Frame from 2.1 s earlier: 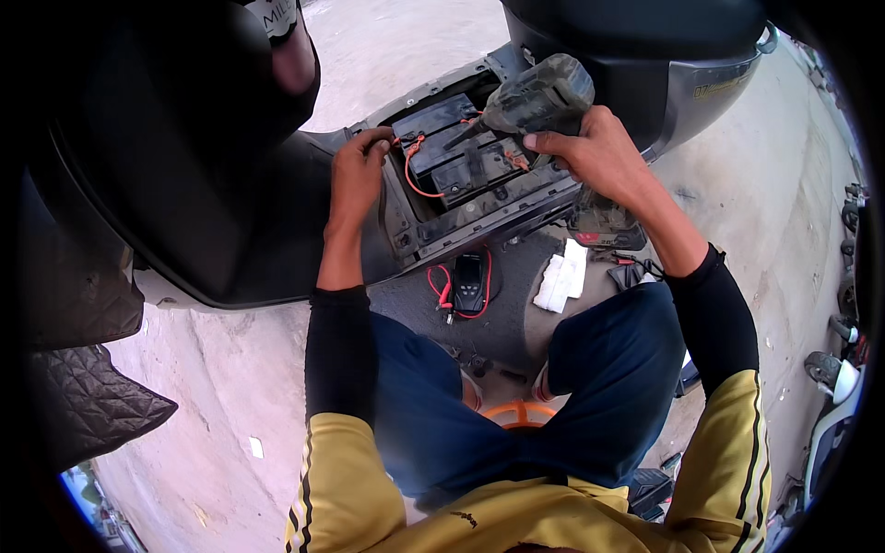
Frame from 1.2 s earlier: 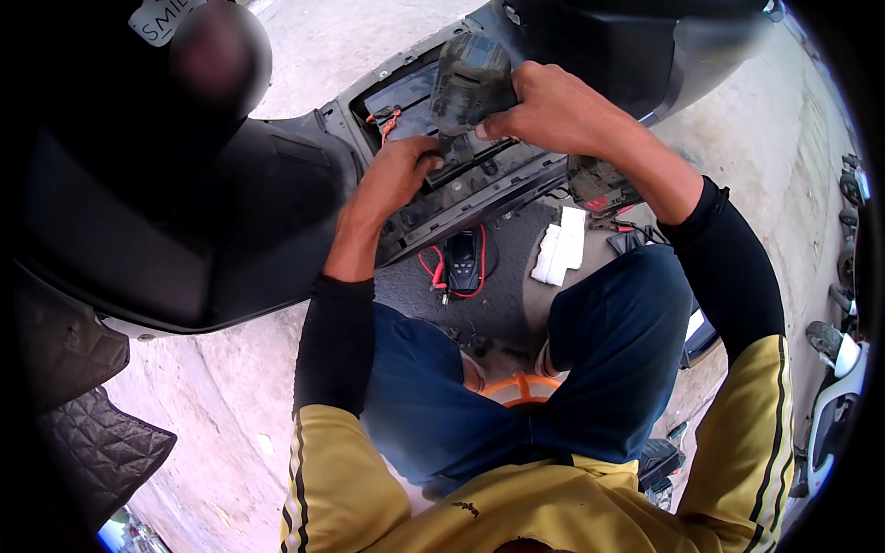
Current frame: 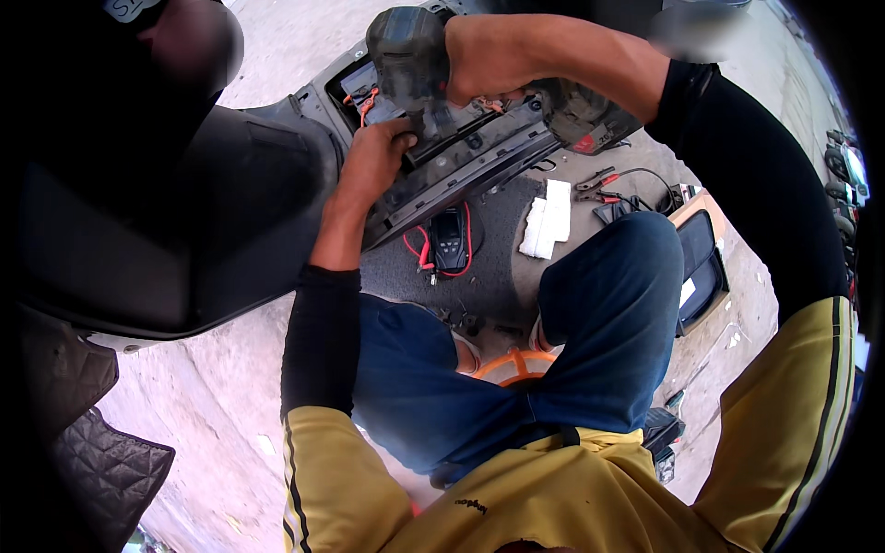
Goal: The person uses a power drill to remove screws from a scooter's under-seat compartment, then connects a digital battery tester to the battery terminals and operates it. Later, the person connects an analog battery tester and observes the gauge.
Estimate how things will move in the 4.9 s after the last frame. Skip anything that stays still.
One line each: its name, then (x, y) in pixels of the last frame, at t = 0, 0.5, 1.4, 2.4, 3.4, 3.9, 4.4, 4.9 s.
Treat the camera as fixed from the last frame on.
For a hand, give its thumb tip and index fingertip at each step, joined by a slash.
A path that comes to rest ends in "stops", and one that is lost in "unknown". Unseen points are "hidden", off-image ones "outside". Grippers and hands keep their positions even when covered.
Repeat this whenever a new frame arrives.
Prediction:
gray cordless power drill: (412, 58) (410, 58) (535, 24) (533, 46) (505, 27) (539, 23) (545, 29) (554, 34)
left hand: (410, 139)/(410, 130) (415, 152)/(418, 131) (413, 132)/(413, 116) (423, 121)/(420, 113) (418, 117)/(417, 111) (419, 120)/(419, 112) (419, 123)/(417, 107) (419, 128)/(421, 105)
right hand: (461, 103)/(486, 101) (459, 97)/(489, 95) (529, 78)/(559, 93) (552, 92)/(579, 89) (537, 74)/(562, 74) (551, 73)/(575, 76) (553, 78)/(577, 82) (560, 82)/(585, 88)

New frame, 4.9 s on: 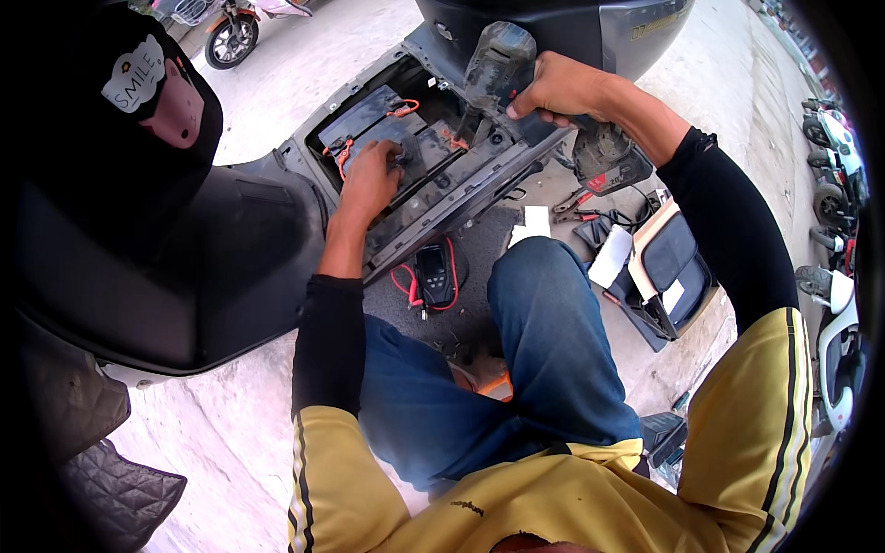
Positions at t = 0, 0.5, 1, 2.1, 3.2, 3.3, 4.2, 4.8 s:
gray cordless power drill: (503, 69) (547, 86) (548, 90) stops
orange battery jumper wire: (342, 167) (342, 167) hidden (361, 194) (363, 197) (362, 198) (362, 167) (362, 167)
left hand: (395, 173)/(395, 150) (396, 175)/(394, 164) (384, 160)/(384, 154) (375, 177)/(380, 172) (375, 184)/(381, 176) (377, 183)/(381, 176) (353, 137)/(352, 129) (354, 132)/(346, 121)
right hand: (514, 115)/(538, 116) (540, 130)/(557, 136) (540, 135)/(555, 140) stops

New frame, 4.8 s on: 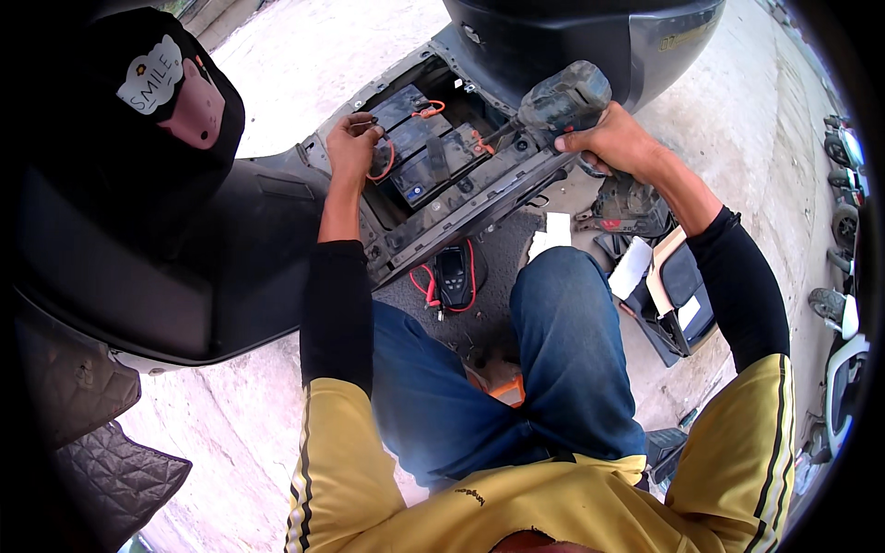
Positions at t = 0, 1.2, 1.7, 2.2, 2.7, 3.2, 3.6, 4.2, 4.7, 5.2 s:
gray cordless power drill: (568, 101) (580, 98) (584, 116) (601, 108) (675, 164) (723, 380) (719, 392) (679, 396) stops
battery cable with orange end: (483, 147) (485, 144) (487, 145) (488, 145) (487, 143) (468, 144) (462, 139) (478, 144) (479, 146) (487, 142)
left hand: (378, 131)/(370, 119) (476, 140)/(487, 132) (479, 144)/(486, 135) (479, 145)/(485, 136) (474, 142)/(483, 134) (450, 130)/(457, 127) (444, 127)/(448, 122) (458, 132)/(461, 125) (469, 133)/(477, 130) (478, 134)/(485, 126)
right hand: (558, 143)/(573, 148) (566, 144)/(584, 151) (571, 151)/(582, 149) (577, 149)/(590, 157) (629, 191)/(632, 175) (658, 375)/(670, 368) (684, 380)/(686, 385) (660, 383)/(660, 386) (655, 382)/(656, 386) (649, 386)/(656, 389)

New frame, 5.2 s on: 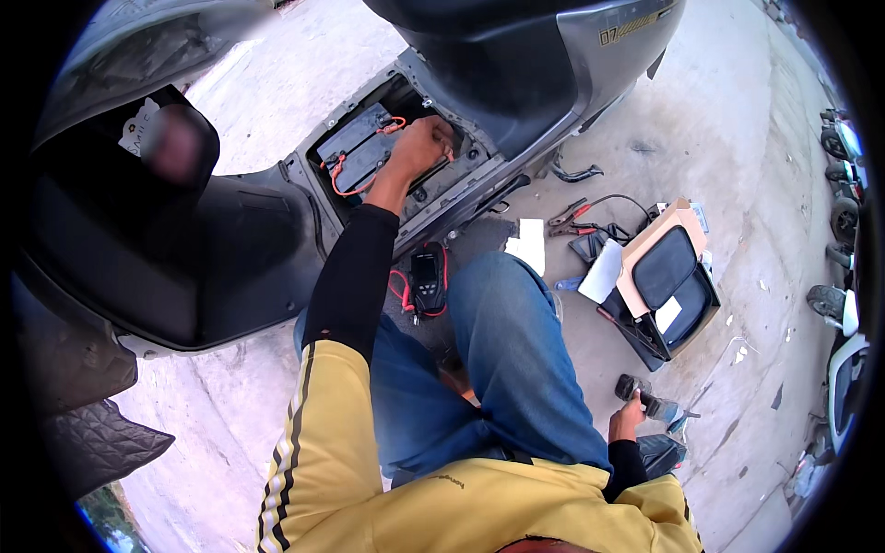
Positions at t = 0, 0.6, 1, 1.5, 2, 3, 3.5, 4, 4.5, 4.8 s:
left hand: (442, 145)/(448, 137) (397, 148)/(402, 135) (368, 244)/(371, 237) (430, 327)/(431, 324) (457, 323)/(456, 319) (370, 205)/(373, 197) (373, 205)/(376, 198) (371, 207)/(378, 193) (374, 204)/(367, 201) (373, 204)/(370, 200)
right hand: (635, 390)/(644, 393) (624, 412)/(623, 409) (674, 283)/(672, 267) (410, 211)/(412, 203) (425, 159)/(425, 156) (431, 138)/(423, 133) (426, 138)/(420, 133) (428, 144)/(423, 140) stops

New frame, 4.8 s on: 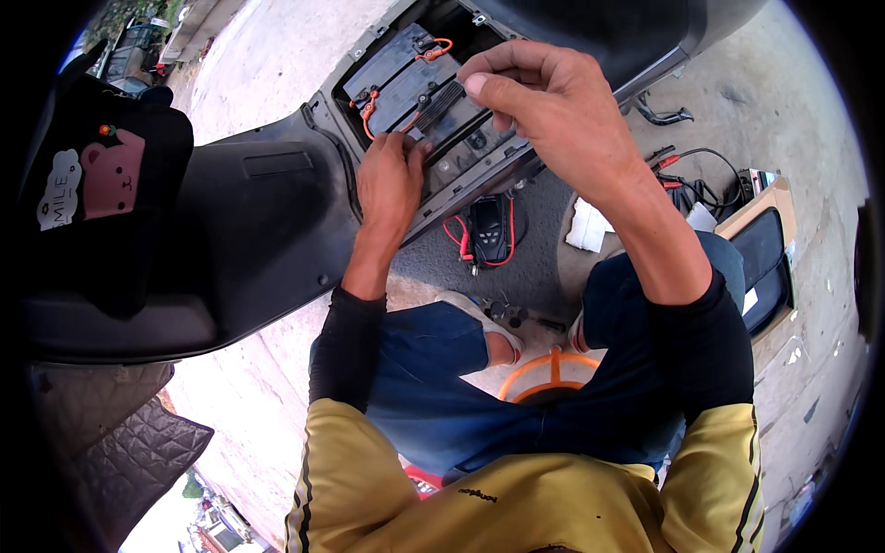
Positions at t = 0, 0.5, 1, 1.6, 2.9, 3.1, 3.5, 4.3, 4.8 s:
left hand: (416, 150)/(412, 145) (418, 152)/(418, 147) (418, 151)/(412, 140) (414, 143)/(406, 142) (497, 248)/(506, 241) (497, 240)/(500, 236) (506, 247)/(506, 244) (464, 89)/(467, 80) (482, 93)/(479, 90)
right hand: (475, 84)/(469, 77) (480, 81)/(473, 74) (480, 72)/(470, 76) (495, 79)/(481, 82) (533, 80)/(498, 87) (547, 70)/(513, 76) (530, 50)/(514, 44) (541, 10)/(519, 10) (551, 6)/(528, 5)

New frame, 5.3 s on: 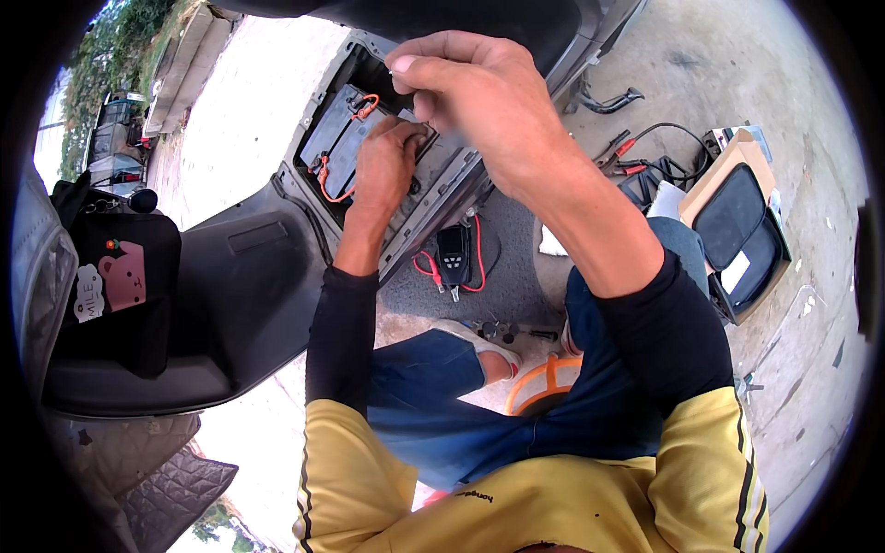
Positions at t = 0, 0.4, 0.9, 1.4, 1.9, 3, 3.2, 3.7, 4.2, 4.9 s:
black digital battery tester with red leads: (452, 254) (452, 254) (452, 254) (452, 254) (452, 254) (452, 254) (452, 254) (452, 254) (453, 244) (479, 272)
left hand: (414, 139)/(418, 132) (415, 142)/(417, 131) (411, 132)/(407, 123) (413, 136)/(409, 132) (413, 136)/(411, 131) (418, 134)/(413, 129) (415, 134)/(408, 130) (416, 139)/(412, 131) (469, 265)/(436, 240) (481, 306)/(445, 258)
right hand: (401, 65)/(390, 65) (400, 69)/(390, 68) (400, 71)/(390, 69) (405, 69)/(393, 66) (403, 71)/(392, 68) (403, 71)/(391, 71) (401, 72)/(390, 71) (396, 60)/(389, 75) (394, 84)/(387, 98) (359, 127)/(366, 126)

